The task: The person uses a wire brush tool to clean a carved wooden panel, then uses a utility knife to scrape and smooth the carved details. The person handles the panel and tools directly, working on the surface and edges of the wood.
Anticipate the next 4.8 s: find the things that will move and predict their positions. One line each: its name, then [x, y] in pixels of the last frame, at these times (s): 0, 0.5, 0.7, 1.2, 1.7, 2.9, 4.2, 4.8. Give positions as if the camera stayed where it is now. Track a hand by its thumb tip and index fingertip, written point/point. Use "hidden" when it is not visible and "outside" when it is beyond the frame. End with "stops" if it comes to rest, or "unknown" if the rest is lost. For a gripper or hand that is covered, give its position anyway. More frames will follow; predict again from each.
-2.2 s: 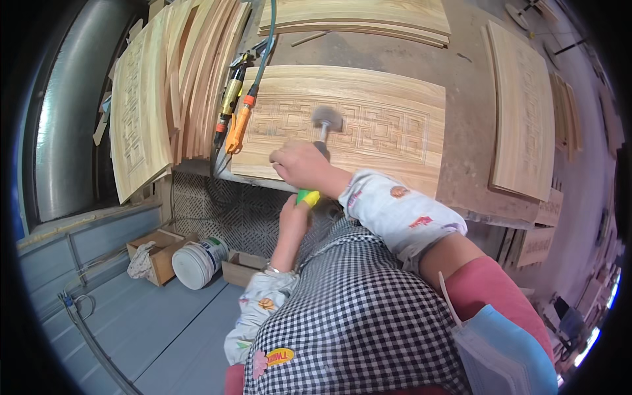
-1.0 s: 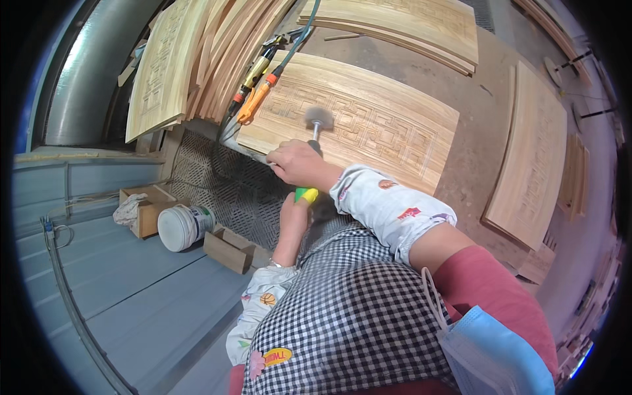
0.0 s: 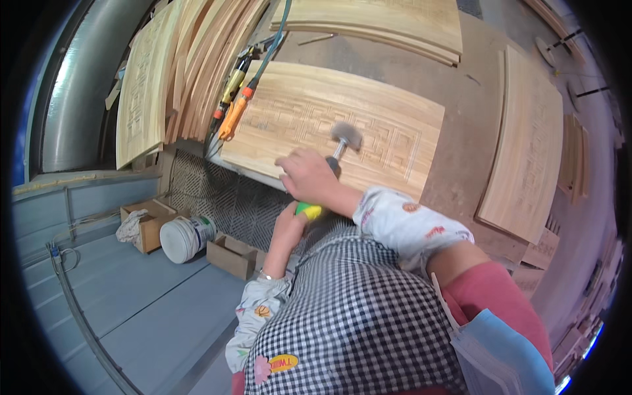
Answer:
green rotary brush tool: [321, 185] [318, 166] [333, 166] [346, 166] [375, 180] [353, 209] [370, 171] [329, 164]
left hand: [307, 211]/[312, 209] [316, 192]/[316, 193] [327, 190]/[327, 194] [335, 190]/[336, 190] [359, 200]/[352, 201] [336, 228]/[333, 226] [356, 195]/[350, 199] [320, 189]/[323, 188]
right hand: [285, 176]/[280, 165] [285, 158]/[279, 147] [298, 156]/[292, 142] [313, 153]/[308, 138] [350, 155]/[349, 140] [324, 192]/[323, 179] [345, 148]/[347, 135] [294, 153]/[290, 141]

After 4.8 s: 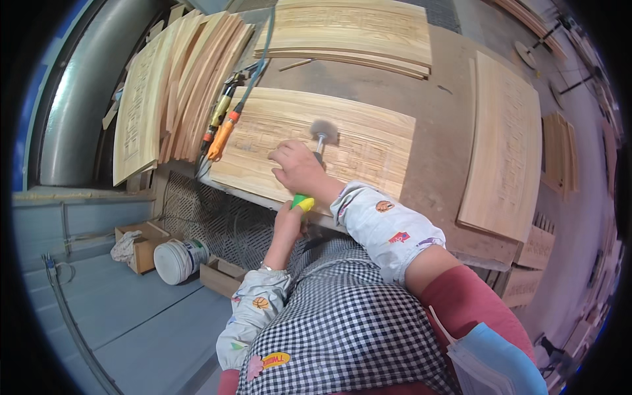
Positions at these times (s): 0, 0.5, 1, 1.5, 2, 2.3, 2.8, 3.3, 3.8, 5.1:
green rotary brush tool: [310, 181] [274, 172] [246, 176] [246, 198] [271, 207] [278, 210] [293, 198] [286, 184] [320, 180] [229, 107]
carved wooden panel: [314, 144] [314, 144] [314, 144] [314, 144] [314, 144] [314, 144] [314, 144] [314, 144] [314, 144] [328, 171]
left hand: [302, 205]/[305, 205] [272, 190]/[277, 193] [244, 195]/[249, 195] [247, 218]/[253, 219] [265, 228]/[272, 227] [273, 231]/[278, 232] [285, 221]/[290, 221] [286, 206]/[290, 209] [313, 203]/[314, 205] [221, 121]/[221, 115]
right hand: [276, 171]/[272, 160] [240, 167]/[236, 158] [213, 171]/[210, 164] [214, 200]/[217, 195] [238, 206]/[238, 201] [244, 212]/[249, 209] [256, 192]/[260, 188] [252, 181]/[255, 177] [290, 162]/[291, 161] [400, 177]/[415, 165]

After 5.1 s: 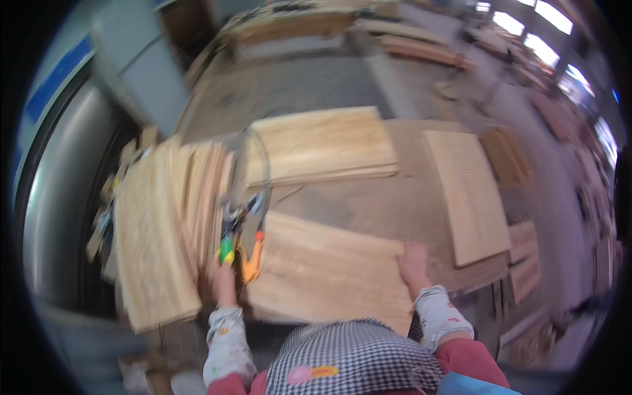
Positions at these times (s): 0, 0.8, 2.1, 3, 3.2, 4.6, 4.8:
green rotary brush tool: [228, 242] [209, 270] stops
carved wooden panel: [331, 276] [351, 273] [367, 257] [300, 220] [303, 223] [288, 293] [304, 290]
left hand: [228, 258]/[224, 251] [301, 299]/[309, 308] [282, 292]/[299, 287] [235, 328]/[234, 301] [235, 325]/[237, 295] [240, 391]/[226, 368] [234, 378]/[227, 351]
right hand: [397, 258]/[405, 244] [420, 303]/[419, 301] [498, 339]/[512, 308] [510, 257]/[502, 234] [511, 256]/[503, 235] [440, 269]/[413, 233] [461, 285]/[441, 245]

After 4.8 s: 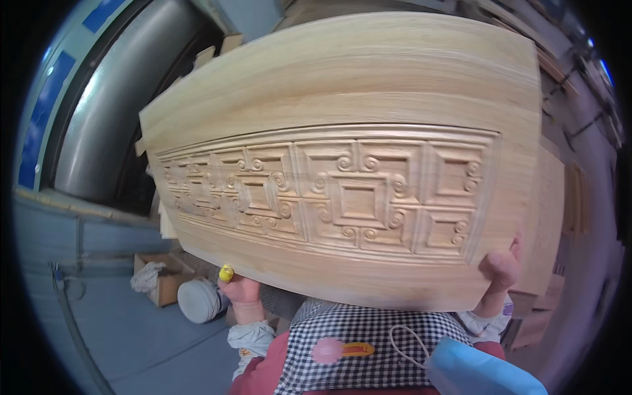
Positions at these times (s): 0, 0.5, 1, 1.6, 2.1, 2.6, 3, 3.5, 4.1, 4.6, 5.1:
carved wooden panel: [321, 193] [384, 251] [391, 262] [362, 249] [349, 230] [351, 246] [371, 249] [332, 242] stops
folded gray and white sandpaper: [285, 143] [285, 143] [285, 143] [285, 143] [285, 143] [285, 143] [285, 143] [285, 143] [290, 152] [251, 153] [150, 191]
left hand: [221, 277]/[227, 247] [289, 193]/[306, 179] [322, 204]/[342, 197] [308, 239]/[320, 234] [303, 250]/[308, 244] [308, 257]/[310, 260] [242, 267]/[244, 268] [189, 258]/[191, 257] [192, 257]/[196, 257] [131, 209]/[133, 205] [154, 196]/[160, 192]
right hand: [495, 255]/[488, 199] outside/[443, 370] outside/[426, 377] [417, 331]/[425, 309] [415, 292]/[416, 285] [385, 322]/[378, 313] [362, 310]/[375, 316] [291, 218]/[298, 214] [284, 161]/[299, 155] [260, 165]/[267, 157] [153, 204]/[158, 197]

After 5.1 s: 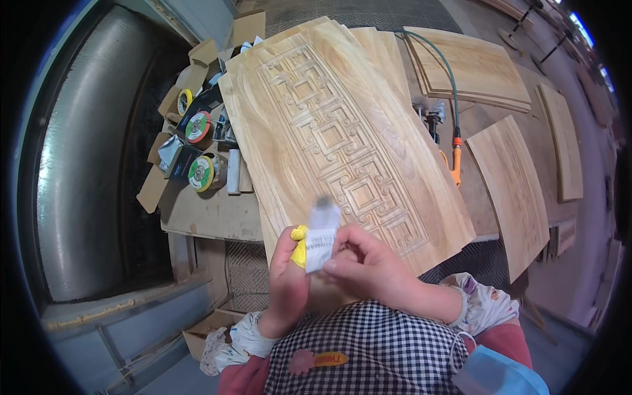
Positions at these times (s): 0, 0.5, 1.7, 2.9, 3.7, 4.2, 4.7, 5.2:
folded gray and white sandpaper: [322, 235] [350, 244] [393, 259] [375, 296] [313, 132] [330, 130] [333, 129] [345, 129]
left hand: [311, 243]/[322, 226] [327, 250]/[327, 234] [352, 253]/[351, 234] [337, 287]/[333, 258] [293, 139]/[294, 130] [298, 142]/[301, 141] [304, 139]/[305, 136] [312, 139]/[314, 138]
right hand: [328, 260]/[324, 241] [357, 235]/[349, 219] [386, 241]/[385, 227] [375, 281]/[376, 277] [363, 71]/[376, 73] [344, 84]/[370, 76] stops

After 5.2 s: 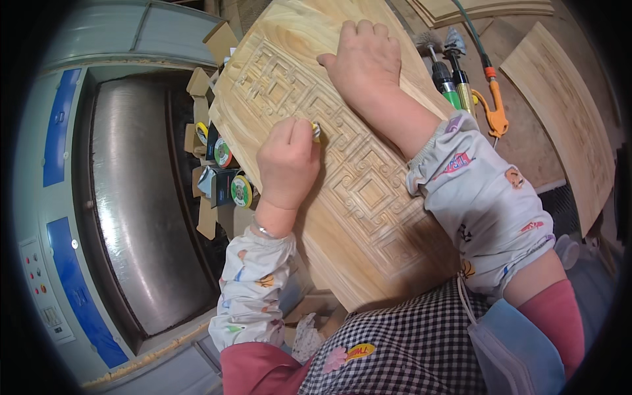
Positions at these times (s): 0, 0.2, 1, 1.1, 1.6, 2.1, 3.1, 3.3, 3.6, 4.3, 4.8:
folded gray and white sandpaper: [316, 129] [311, 135] [295, 135] [291, 133] [300, 133] [303, 133] [290, 134] [293, 132] [298, 129] [307, 132] [309, 123]
left hand: [307, 138]/[305, 139] [304, 141]/[302, 141] [290, 142]/[290, 139] [292, 141]/[282, 147] [298, 140]/[292, 138] [295, 146]/[293, 142] [295, 139]/[287, 147] [300, 134]/[291, 141] [297, 136]/[288, 138] [298, 141]/[296, 139] [292, 128]/[297, 125]
right hand: [324, 58]/[350, 34] [325, 56]/[349, 36] [324, 56]/[347, 35] [323, 55]/[346, 35] [327, 55]/[349, 34] [327, 55]/[349, 35] [338, 54]/[348, 35] [339, 51]/[349, 32] [329, 53]/[349, 34] [330, 56]/[349, 37] [334, 54]/[347, 32]

